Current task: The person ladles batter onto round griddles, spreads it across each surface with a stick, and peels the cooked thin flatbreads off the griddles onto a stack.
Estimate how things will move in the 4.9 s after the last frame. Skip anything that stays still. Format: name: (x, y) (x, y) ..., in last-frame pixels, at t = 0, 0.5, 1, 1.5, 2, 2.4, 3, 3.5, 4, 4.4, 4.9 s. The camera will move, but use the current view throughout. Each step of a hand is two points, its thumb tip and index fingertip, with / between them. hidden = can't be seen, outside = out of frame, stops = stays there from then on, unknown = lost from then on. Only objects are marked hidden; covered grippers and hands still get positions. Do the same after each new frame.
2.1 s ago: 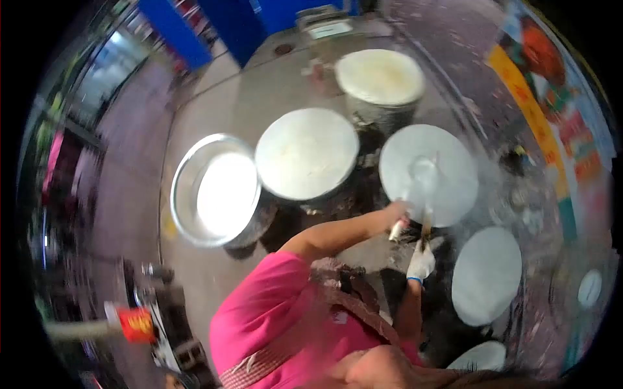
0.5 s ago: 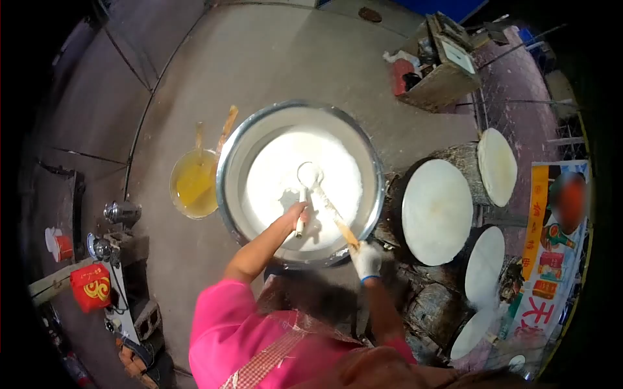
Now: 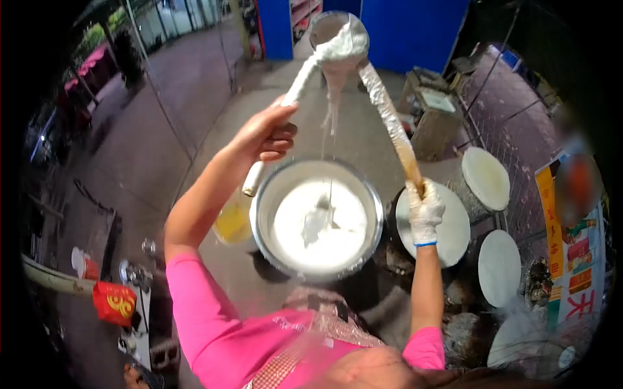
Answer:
long-handled metal ladle: (305, 80) (280, 192) (413, 206) outside outside outside outside outside outside outside (445, 383)
flat wooden spreading stick: (391, 124) (341, 233) (416, 269) outside outside outside outside outside outside outside outside
left hand: (295, 108)/(300, 104) (275, 196)/(264, 207) (382, 222)/(364, 228) outside outside outside outside outside outside (429, 382)/(440, 383) (428, 379)/(439, 376)
right hand: (408, 188)/(419, 184) (359, 263)/(364, 261) (401, 316)/(404, 315) outside outside outside outside outside outside outside outside

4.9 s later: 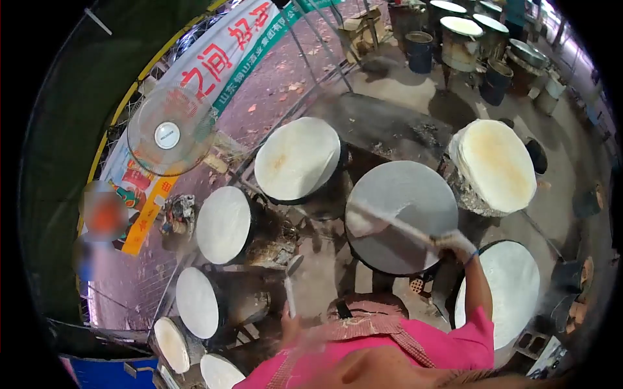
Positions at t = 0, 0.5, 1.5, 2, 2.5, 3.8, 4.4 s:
long-handled metal ladle: (289, 284) (286, 296) (252, 303) (261, 298) (273, 295) (277, 290) (348, 249)
flat wooden spreading stick: (397, 224) (401, 216) (395, 271) (358, 258) (414, 268) (455, 232) (434, 246)
left hand: (300, 316)/(290, 302) (297, 324)/(285, 310) (254, 329)/(248, 310) (261, 324)/(259, 306) (273, 323)/(272, 307) (277, 308)/(275, 306) (355, 259)/(351, 252)
right hand: (435, 237)/(433, 234) (441, 230)/(440, 231) (379, 309)/(386, 305) (372, 298)/(380, 294) (408, 303)/(411, 300) (440, 269)/(441, 269) (425, 294)/(431, 293)

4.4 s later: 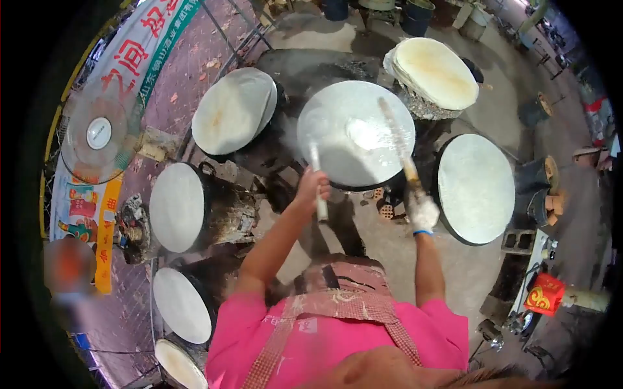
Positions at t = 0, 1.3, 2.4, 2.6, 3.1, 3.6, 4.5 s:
long-handled metal ladle: (315, 165) (238, 242) (260, 209) (269, 208) (261, 220) (254, 302) (266, 321)
flat wooden spreading stick: (399, 146) (252, 137) (465, 39) (493, 89) (439, 43) (261, 202) hidden
thin round flatbread: (234, 110) (234, 110) (403, 32) (435, 68) (431, 69) (431, 69) hidden
left hand: (326, 174)/(320, 169) (239, 258)/(245, 268) (259, 225)/(268, 231) (263, 223)/(274, 228) (266, 246)/(272, 235) (269, 322)/(273, 327) (285, 330)/(288, 333)
right hand: (408, 194)/(412, 194) (289, 138)/(288, 129) (449, 44)/(449, 45) (471, 87)/(470, 89) (439, 82)/(443, 87) (265, 173)/(263, 171) (254, 209)/(251, 211)

